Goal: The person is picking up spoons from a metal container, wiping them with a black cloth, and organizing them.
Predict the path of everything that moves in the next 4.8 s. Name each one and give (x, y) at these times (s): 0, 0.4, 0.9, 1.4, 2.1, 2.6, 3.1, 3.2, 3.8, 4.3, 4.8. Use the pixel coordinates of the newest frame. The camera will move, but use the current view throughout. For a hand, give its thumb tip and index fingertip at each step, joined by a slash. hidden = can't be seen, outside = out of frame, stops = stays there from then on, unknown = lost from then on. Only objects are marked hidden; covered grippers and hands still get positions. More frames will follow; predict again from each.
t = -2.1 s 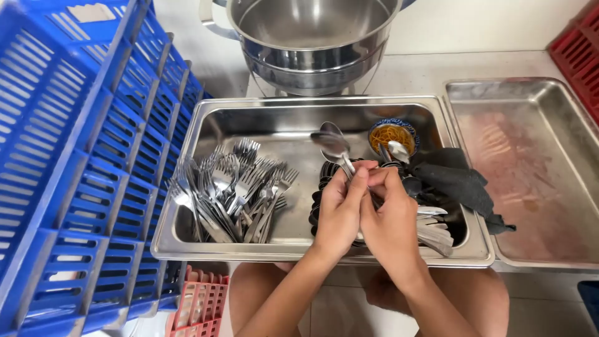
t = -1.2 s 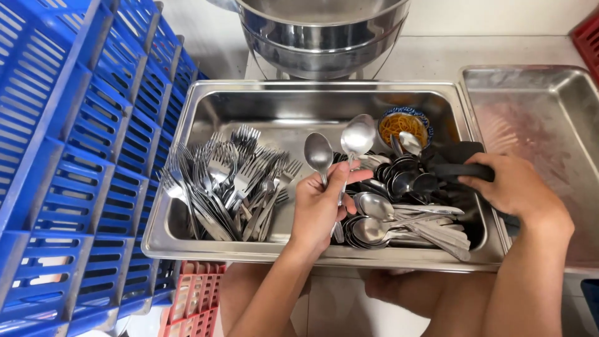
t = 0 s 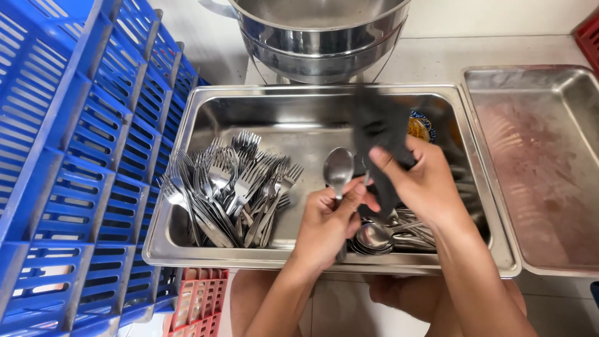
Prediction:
black cloth: (382, 136) (387, 135) (389, 131) (387, 140) (400, 120) (391, 124) (343, 178) (347, 178) (344, 171) (342, 161) (342, 164)
small bunch of steel spoons: (341, 185) (343, 188) (339, 189) (339, 188) (362, 191) (363, 199) (379, 205) (378, 205) (371, 196) stops
left hand: (362, 183)/(375, 184) (362, 188)/(375, 184) (361, 187)/(376, 185) (363, 185)/(379, 187) (353, 191)/(375, 198) (374, 200)/(378, 203) (366, 212)/(366, 218) (354, 215)/(364, 226) (357, 203)/(372, 220) (358, 200)/(359, 224) (359, 202)/(355, 225)
right hand: (371, 150)/(378, 164) (381, 148)/(378, 156) (380, 149)/(375, 147) (377, 148)/(378, 152) (418, 138)/(405, 155) (398, 142)/(386, 142) (374, 174)/(350, 166) (373, 170)/(352, 162) (356, 183)/(349, 168) (359, 169)/(358, 177) (358, 173)/(370, 178)

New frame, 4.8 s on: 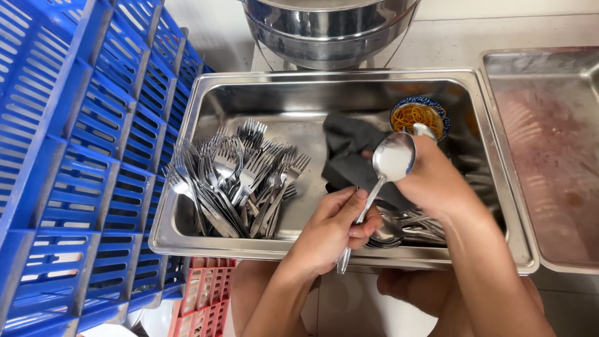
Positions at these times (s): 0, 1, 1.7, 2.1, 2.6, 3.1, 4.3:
black cloth: (351, 153) (355, 161) (359, 165) (357, 161) (432, 117) (386, 160) (454, 120)
small bunch of steel spoons: (380, 183) (383, 190) (384, 188) (382, 189) (349, 172) (347, 158) (339, 174)
left hand: (369, 193)/(364, 217) (366, 196)/(371, 216) (368, 195)/(373, 217) (365, 194)/(373, 214) (347, 180)/(367, 189) (348, 187)/(355, 198) (340, 173)/(336, 205)
right hand: (368, 162)/(380, 168) (369, 167)/(373, 160) (379, 168)/(380, 157) (374, 167)/(377, 165) (433, 136)/(440, 127) (369, 191)/(358, 172) (494, 141)/(484, 114)

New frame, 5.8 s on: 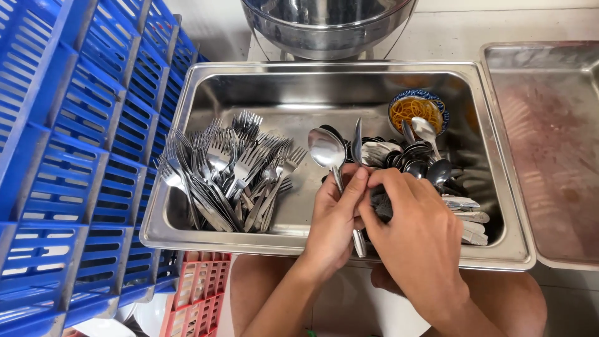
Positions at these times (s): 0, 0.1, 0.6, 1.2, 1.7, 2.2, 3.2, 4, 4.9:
black cloth: (382, 203) (382, 201) (436, 149) (410, 159) (399, 141) (380, 132) (391, 107) (384, 133) (408, 112)
small bunch of steel spoons: (333, 167) (334, 166) (339, 168) (352, 170) (351, 185) (336, 171) (344, 164) (344, 171) (346, 170)
steel spoon: (358, 161) (357, 161) (352, 181) (358, 211) (374, 179) (361, 169) (370, 161) (369, 170) (376, 157)
left hand: (363, 172)/(362, 174) (360, 172)/(356, 178) (353, 174)/(355, 192) (367, 185)/(371, 209) (360, 190)/(370, 216) (351, 179)/(363, 202) (358, 171)/(367, 196) (360, 176)/(367, 202) (363, 176)/(380, 196)
right hand: (368, 191)/(375, 186) (364, 193)/(370, 184) (448, 152)/(476, 106) (399, 165)/(402, 168) (393, 135)/(394, 145) (375, 123)/(371, 136) (387, 103)/(387, 126) (376, 127)/(372, 129) (404, 106)/(395, 100)

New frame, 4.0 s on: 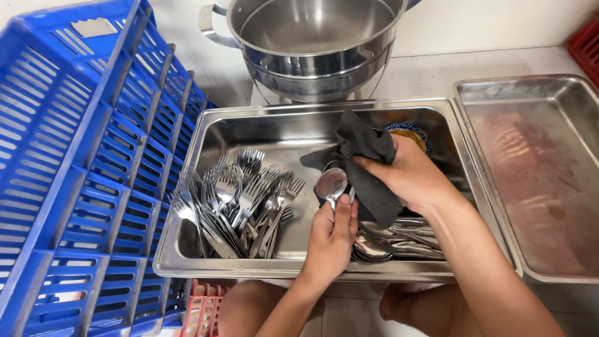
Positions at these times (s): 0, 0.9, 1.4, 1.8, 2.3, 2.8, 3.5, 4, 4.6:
black cloth: (363, 159) (380, 141) (365, 150) (356, 162) (357, 157) (363, 159) (354, 155) (352, 157) (370, 120)
small bunch of steel spoons: (331, 193) (333, 192) (328, 192) (325, 193) (328, 195) (327, 199) (323, 201) (321, 202) (341, 200)
steel spoon: (353, 191) (357, 180) (350, 183) (356, 155) (355, 143) (364, 140) (352, 139) (349, 139) (359, 173)
left hand: (345, 197)/(353, 219) (347, 196)/(364, 213) (343, 195)/(349, 214) (339, 196)/(350, 215) (345, 199)/(359, 218) (343, 200)/(358, 220) (341, 202)/(354, 225) (339, 203)/(356, 221) (359, 205)/(382, 213)
right hand: (356, 155)/(354, 157) (375, 136)/(369, 132) (358, 152)/(356, 139) (347, 173)/(348, 166) (351, 169)/(350, 166) (353, 168)/(355, 167) (344, 169)/(347, 160) (340, 170)/(344, 157) (367, 113)/(365, 120)

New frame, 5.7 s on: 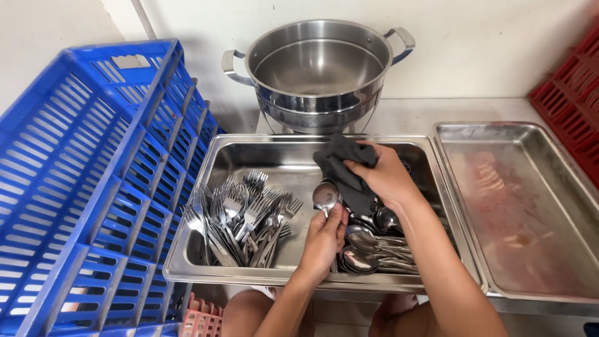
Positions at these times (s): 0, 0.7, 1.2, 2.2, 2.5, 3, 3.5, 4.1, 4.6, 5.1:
black cloth: (346, 168) (382, 145) (323, 172) (351, 181) (354, 181) (344, 173) (359, 156) (342, 155) (327, 163) (333, 196)
small bunch of steel spoons: (326, 203) (322, 207) (324, 209) (319, 210) (321, 211) (322, 212) (324, 214) (320, 212) (311, 208) (311, 207)
steel spoon: hidden (340, 176) (342, 183) (338, 182) (339, 184) (341, 185) (343, 188) (337, 186) (326, 180) (326, 173)
left hand: (336, 203)/(346, 224) (337, 206)/(342, 227) (338, 208)/(344, 229) (334, 208)/(339, 231) (334, 209)/(339, 233) (335, 211)/(340, 234) (338, 213)/(342, 238) (333, 210)/(339, 234) (326, 209)/(337, 224) (321, 204)/(334, 222)
right hand: (346, 159)/(345, 153) (395, 127)/(386, 132) (371, 146)/(347, 147) (363, 149)/(352, 156) (361, 150)/(349, 160) (362, 144)/(347, 152) (378, 140)/(363, 148) (370, 143)/(352, 147) (335, 174)/(324, 159) (336, 191)/(326, 182)

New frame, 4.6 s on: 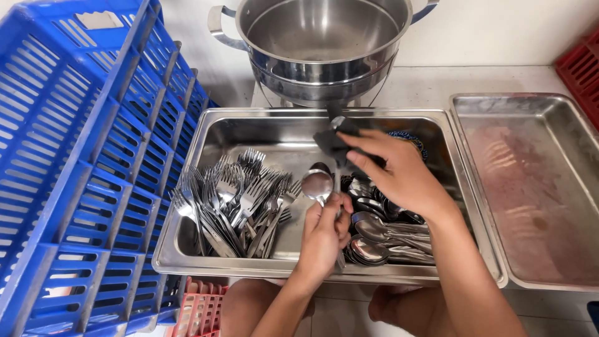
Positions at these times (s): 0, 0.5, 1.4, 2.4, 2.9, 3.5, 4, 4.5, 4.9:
black cloth: (342, 142) (347, 181) (352, 180) (350, 164) (348, 169) (348, 170) (354, 185) (359, 187) (350, 174)
small bunch of steel spoons: (319, 194) (319, 192) (326, 190) (324, 195) (319, 190) (321, 194) (324, 195) (331, 194) (333, 197)
steel spoon: (337, 161) (338, 153) (348, 151) (346, 142) (348, 136) (341, 132) (338, 134) (334, 141) (345, 142)
left hand: (337, 194)/(349, 212) (332, 189)/(346, 209) (341, 193)/(361, 207) (339, 196)/(359, 213) (335, 194)/(361, 202) (338, 188)/(361, 218) (341, 196)/(361, 219) (346, 197)/(360, 223) (347, 199)/(353, 229)
right hand: (351, 156)/(337, 136) (351, 175)/(338, 164) (352, 181)/(344, 170) (352, 175)/(342, 163) (348, 172)/(341, 159) (351, 185)/(338, 174) (355, 186)/(340, 179) (357, 191)/(339, 186) (358, 183)/(344, 174)

